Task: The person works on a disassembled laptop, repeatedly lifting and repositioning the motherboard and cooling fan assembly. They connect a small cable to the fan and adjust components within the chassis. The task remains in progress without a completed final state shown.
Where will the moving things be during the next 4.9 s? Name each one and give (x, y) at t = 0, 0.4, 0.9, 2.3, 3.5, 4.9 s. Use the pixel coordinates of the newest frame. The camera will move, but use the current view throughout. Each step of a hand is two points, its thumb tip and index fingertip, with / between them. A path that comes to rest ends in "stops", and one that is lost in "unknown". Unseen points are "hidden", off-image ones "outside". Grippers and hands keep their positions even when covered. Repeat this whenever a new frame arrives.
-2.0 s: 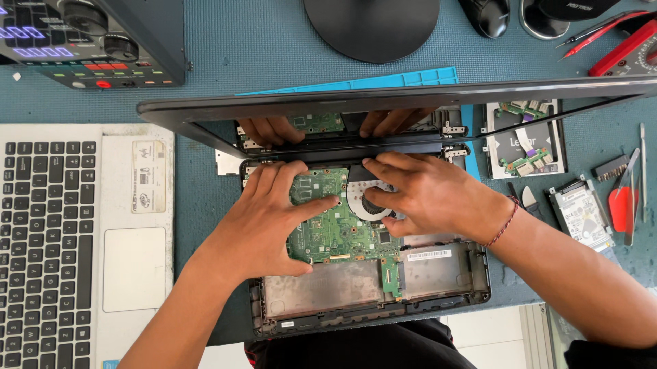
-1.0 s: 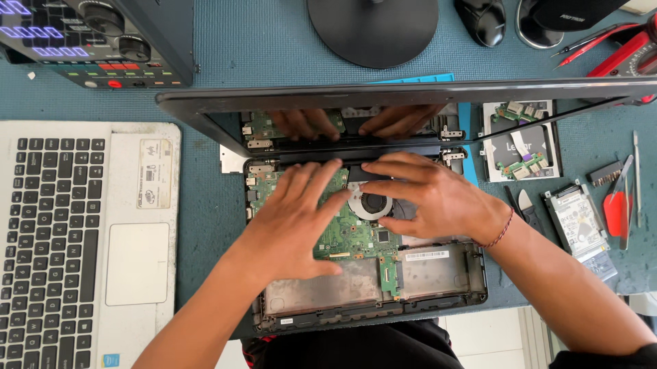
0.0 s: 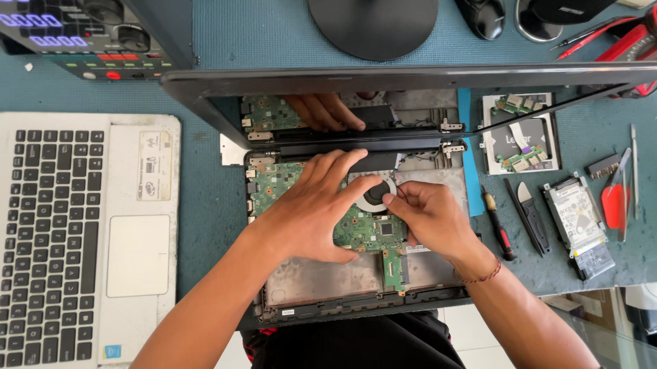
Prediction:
left hand: (355, 267)/(377, 187) (249, 224)/(244, 203) (248, 231)/(246, 215) (245, 193)/(250, 182) (246, 186)/(251, 181) (261, 281)/(256, 267)
right hand: (386, 203)/(405, 222) (387, 213)/(408, 225) (396, 212)/(394, 217) (399, 208)/(396, 214) (394, 209)/(394, 216) (389, 209)/(399, 225)

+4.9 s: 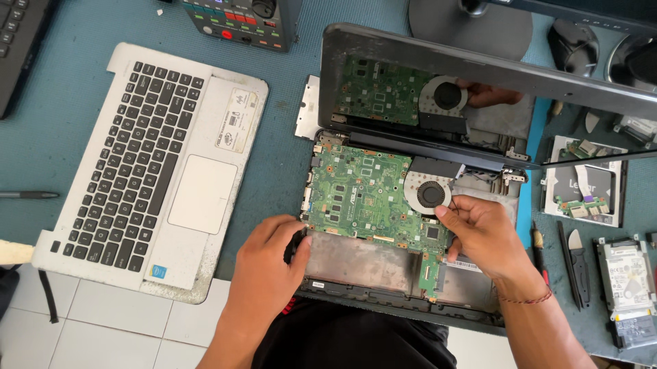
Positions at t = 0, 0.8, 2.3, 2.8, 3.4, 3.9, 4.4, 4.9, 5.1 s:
green motherboard with cooling fan: (380, 200) (378, 198) (385, 211) stops
left hand: (306, 244)/(305, 231) (314, 242)/(302, 242) (340, 187)/(311, 213) (342, 185)/(308, 216) (339, 178)/(308, 186) (341, 165)/(308, 173) (332, 163)/(310, 179) (306, 172)/(312, 180) (304, 171)/(312, 179)
right hand: (438, 214)/(445, 232) (436, 214)/(445, 236) (440, 222)/(456, 236) (438, 223)/(458, 239) (441, 224)/(460, 251) (446, 216)/(453, 215) (444, 213)/(445, 219) (451, 208)/(449, 230) (449, 202)/(449, 235)

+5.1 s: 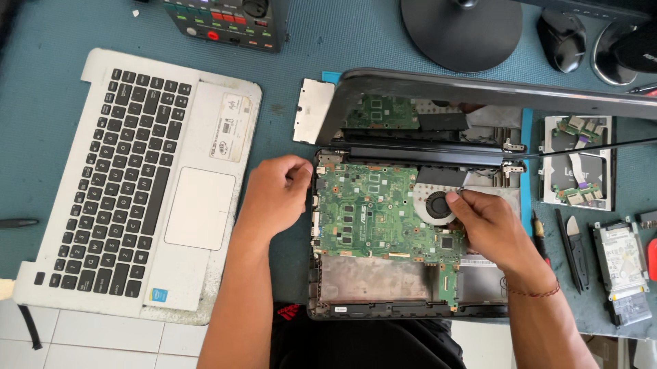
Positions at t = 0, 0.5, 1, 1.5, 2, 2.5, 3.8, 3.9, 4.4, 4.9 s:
green motherboard with cooling fan: (391, 213) (395, 217) (415, 220) (427, 208) (437, 208) (440, 208) (436, 213) stops
left hand: (307, 179)/(315, 185) (310, 176)/(315, 184) (310, 191)/(311, 177) (332, 195)/(328, 186) (336, 198)/(341, 180) (328, 204)/(340, 192) (358, 217)/(344, 175) (358, 214)/(344, 179) (348, 211)/(343, 190) (346, 202)/(347, 195)
right hand: (454, 200)/(455, 233) (445, 229)/(452, 243) (468, 229)/(472, 242) (481, 220)/(474, 227) (487, 220)/(483, 226) stops

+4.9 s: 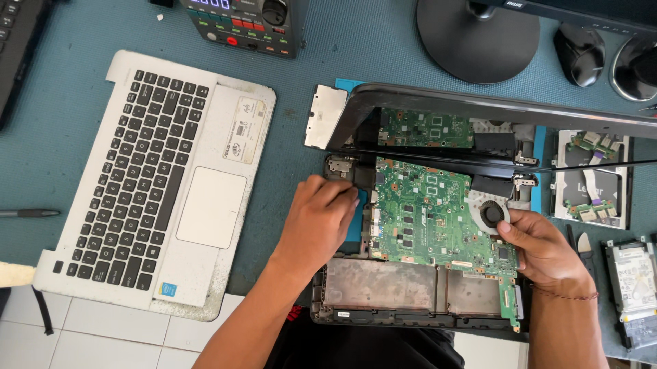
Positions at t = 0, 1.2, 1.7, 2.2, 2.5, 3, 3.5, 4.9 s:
left hand: (356, 207)/(357, 201) (356, 227)/(360, 204) (351, 183)/(347, 184) (353, 178)/(348, 181) (335, 187)/(345, 188) (349, 179)/(343, 181) (349, 191)/(342, 192) (353, 216)/(349, 207)

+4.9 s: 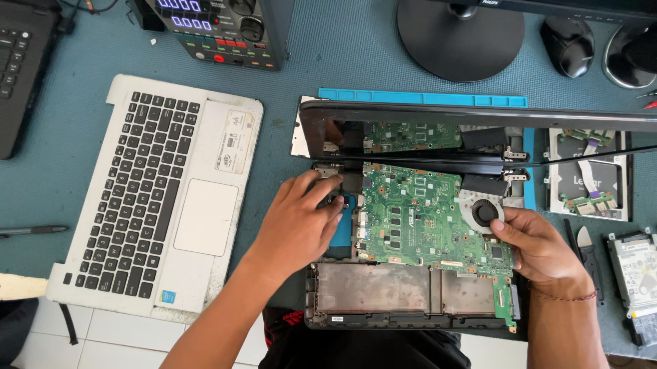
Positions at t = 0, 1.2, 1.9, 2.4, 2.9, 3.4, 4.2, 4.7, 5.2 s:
green motherboard with cooling fan: (432, 222) (429, 222) (416, 222) (397, 221) (391, 221) (390, 221) stops
left hand: (340, 219)/(337, 211) (352, 239)/(342, 210) (313, 213)/(317, 192) (302, 214)/(305, 200) (304, 210)/(310, 201) (300, 215)/(307, 198) (315, 195)/(314, 184) (324, 188)/(318, 188) (324, 204)/(315, 201)
right hand: (493, 231)/(482, 237) (493, 230)/(485, 238) (475, 232)/(476, 244) (453, 228)/(452, 238) (446, 228)/(455, 241) (447, 225)/(450, 238) (445, 224)/(452, 241) (449, 223)/(451, 240) (449, 222)/(484, 247)

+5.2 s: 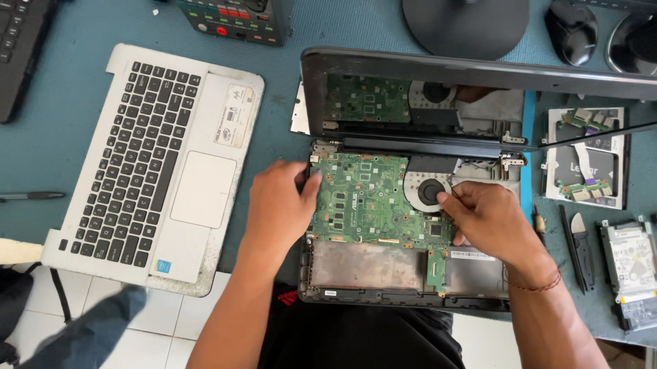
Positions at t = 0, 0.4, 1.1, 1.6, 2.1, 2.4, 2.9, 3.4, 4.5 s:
green motherboard with cooling fan: (381, 203) (382, 203) (381, 202) (383, 200) (377, 204) (376, 202) (388, 196) (397, 192) (405, 198)
open black laptop chassis with screen: (419, 158) (421, 157) (419, 158) (417, 158) (428, 149) (428, 147) (434, 139) (449, 142) (456, 142)
left hand: (319, 181)/(311, 179) (311, 236)/(310, 234) (311, 244)/(305, 240) (305, 244)/(305, 250) (295, 215)/(305, 187) (289, 212)/(303, 191) (290, 209)/(306, 188) (309, 221)/(313, 173) (314, 233)/(315, 167)
right hand: (442, 203)/(475, 227) (442, 201)/(471, 225) (443, 200)/(472, 224) (439, 199)/(460, 223) (439, 199)/(448, 218) (441, 196)/(453, 213) (462, 194)/(468, 205) (472, 193)/(480, 204) (478, 198)/(483, 208)

